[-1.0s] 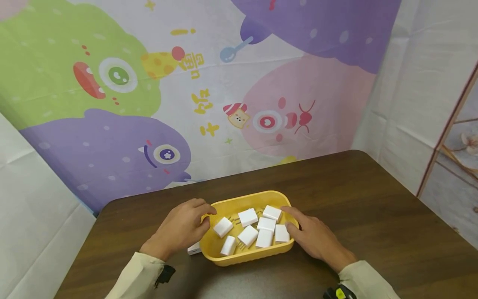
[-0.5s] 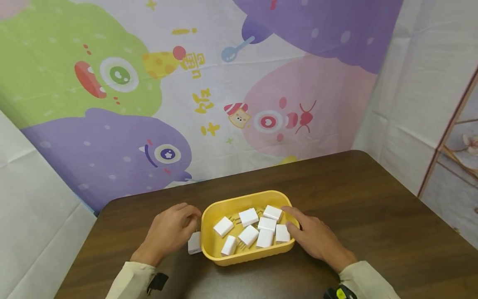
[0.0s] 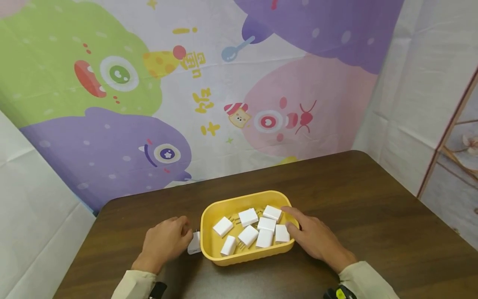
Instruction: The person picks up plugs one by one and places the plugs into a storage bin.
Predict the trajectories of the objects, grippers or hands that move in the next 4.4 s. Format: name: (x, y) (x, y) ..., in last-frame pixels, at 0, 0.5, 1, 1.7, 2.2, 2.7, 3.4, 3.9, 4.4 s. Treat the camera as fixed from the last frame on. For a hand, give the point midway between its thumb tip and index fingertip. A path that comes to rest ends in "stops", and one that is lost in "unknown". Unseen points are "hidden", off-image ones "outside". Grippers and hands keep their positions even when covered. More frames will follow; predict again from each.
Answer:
white plug charger: (194, 243) (194, 243) (195, 239) (195, 241) (196, 242) (194, 240) (189, 232) (189, 227) (195, 225)
left hand: (191, 224) (196, 228) (200, 232) (199, 235) (198, 238) (198, 234) (192, 225) (190, 221) (198, 218)

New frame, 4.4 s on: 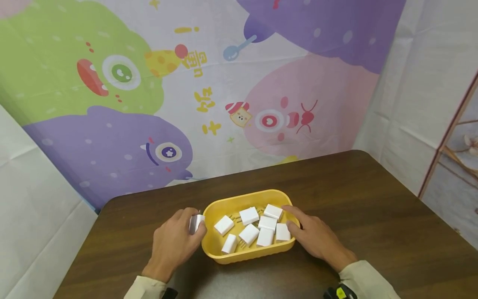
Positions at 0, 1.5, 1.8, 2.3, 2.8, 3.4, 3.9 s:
white plug charger: (196, 223) (221, 219) (223, 216) (228, 220) stops
left hand: (199, 216) (221, 213) (222, 213) (221, 209) (212, 208) (201, 213) (195, 218)

